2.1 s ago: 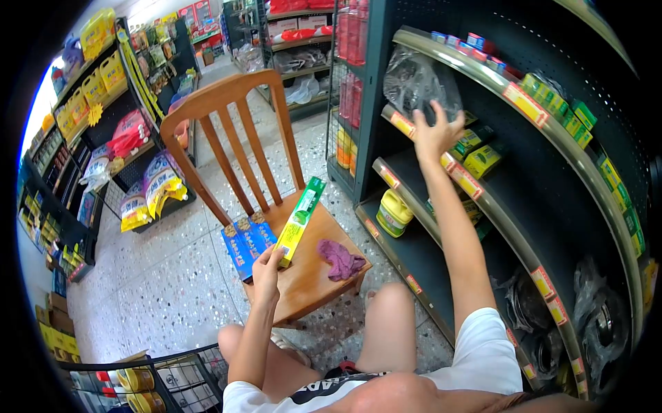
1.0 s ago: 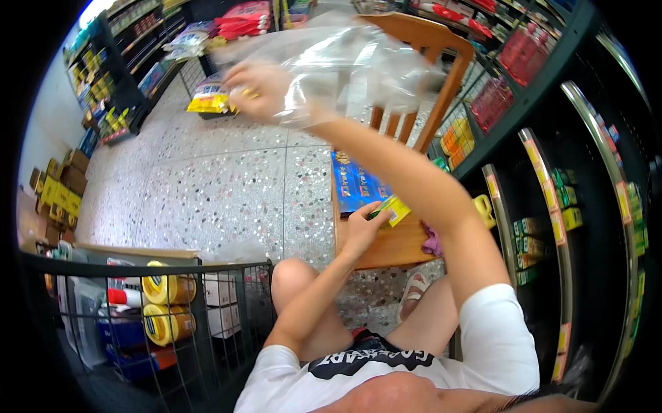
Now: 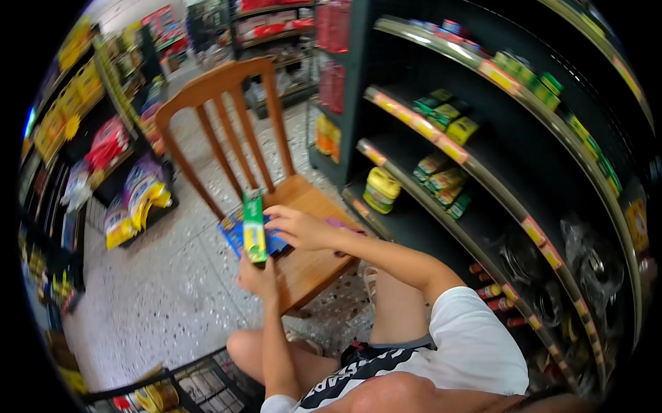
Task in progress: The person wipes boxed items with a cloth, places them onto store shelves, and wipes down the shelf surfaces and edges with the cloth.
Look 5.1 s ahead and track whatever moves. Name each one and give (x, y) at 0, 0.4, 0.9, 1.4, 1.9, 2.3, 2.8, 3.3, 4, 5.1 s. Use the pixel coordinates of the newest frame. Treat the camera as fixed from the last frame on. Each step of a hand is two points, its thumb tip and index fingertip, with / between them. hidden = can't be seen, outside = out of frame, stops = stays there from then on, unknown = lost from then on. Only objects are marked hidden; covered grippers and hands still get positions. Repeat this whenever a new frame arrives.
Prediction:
bunch of green and yellow toothpaste boxes: (439, 107) (439, 107) (446, 105) (446, 107) (437, 96) (294, 143) (257, 218) (260, 222) stops
green and yellow toothpaste box: (464, 127) (464, 127) (460, 129) (469, 139) (476, 129) (378, 150) (298, 204) stops
purple cloth: (339, 226) (339, 226) (339, 226) (339, 226) (339, 226) (339, 226) (339, 226) (336, 235) (358, 232) (527, 258)
left hand: (269, 257)/(244, 249) (321, 200)/(302, 179) (452, 125)/(431, 91) (456, 123)/(438, 86) (447, 112)/(431, 69) (304, 180)/(265, 147) (272, 251)/(239, 234) (289, 256)/(255, 236) (350, 267)/(336, 252) (418, 253)/(415, 241)
right hand: (280, 236)/(269, 226) (454, 136)/(445, 122) (477, 133)/(461, 119) (485, 136)/(473, 127) (494, 125)/(480, 113) (391, 154)/(380, 151) (299, 213)/(291, 214) (334, 235)/(331, 220) (374, 218)/(359, 214) (534, 265)/(540, 258)

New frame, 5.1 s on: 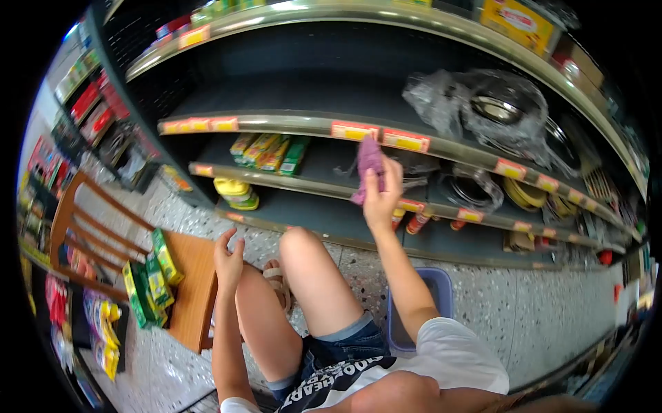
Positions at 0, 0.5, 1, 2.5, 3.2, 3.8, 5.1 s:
purple cloth: (369, 165) (449, 149) (399, 138) (368, 138) (442, 150) (341, 129) (316, 135)
left hand: (240, 240)/(235, 230) (273, 190)/(272, 183) (279, 160)/(277, 153) (298, 181)/(281, 155) (306, 179)/(289, 155) (304, 174)/(286, 154) (245, 197)/(232, 190)
right hand: (370, 170)/(377, 156) (438, 153)/(454, 142) (387, 148)/(399, 131) (358, 151)/(362, 131) (432, 162)/(439, 142) (340, 136)/(338, 118) (312, 144)/(301, 128)

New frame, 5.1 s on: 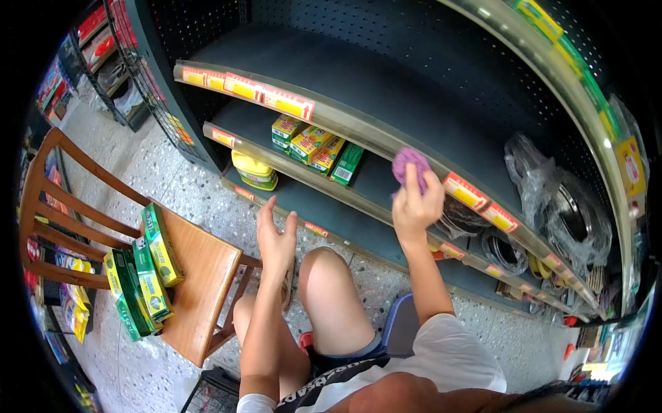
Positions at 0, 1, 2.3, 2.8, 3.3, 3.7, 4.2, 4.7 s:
purple cloth: (411, 167) (447, 176) (445, 177) (390, 154) (329, 130) (412, 160) (338, 117) (274, 94)
left hand: (293, 214)/(274, 196) (321, 197)/(314, 182) (309, 203)/(304, 192) (306, 199)/(302, 187) (300, 197)/(297, 185) (255, 185)/(256, 175) (259, 178)/(258, 168) (247, 180)/(246, 169)
right hand: (411, 184)/(411, 164) (443, 194)/(450, 175) (443, 196)/(447, 175) (393, 174)/(391, 150) (332, 148)/(327, 122) (410, 180)/(411, 156) (340, 136)/(334, 110) (279, 112)/(272, 90)

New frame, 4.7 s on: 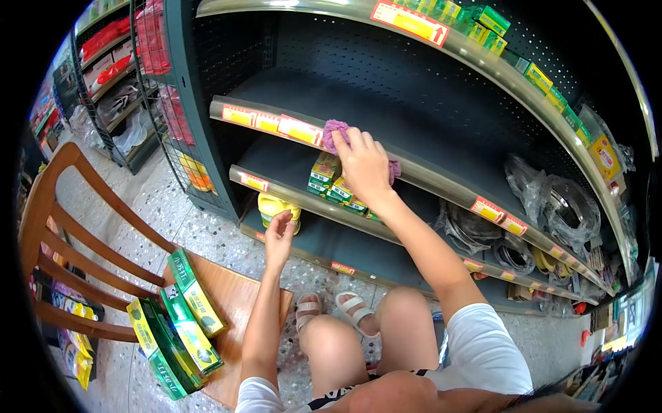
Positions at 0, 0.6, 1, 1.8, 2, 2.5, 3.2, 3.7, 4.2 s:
purple cloth: (341, 139) (403, 177) (351, 158) (385, 168) (385, 158) (307, 127) (334, 155) (308, 148) (277, 138)
right hand: (346, 155)/(340, 135) (407, 189)/(398, 170) (354, 171)/(344, 153) (392, 182)/(380, 162) (391, 174)/(382, 153) (310, 138)/(305, 123) (340, 167)/(329, 151) (313, 158)/(305, 143) (279, 146)/(276, 139)

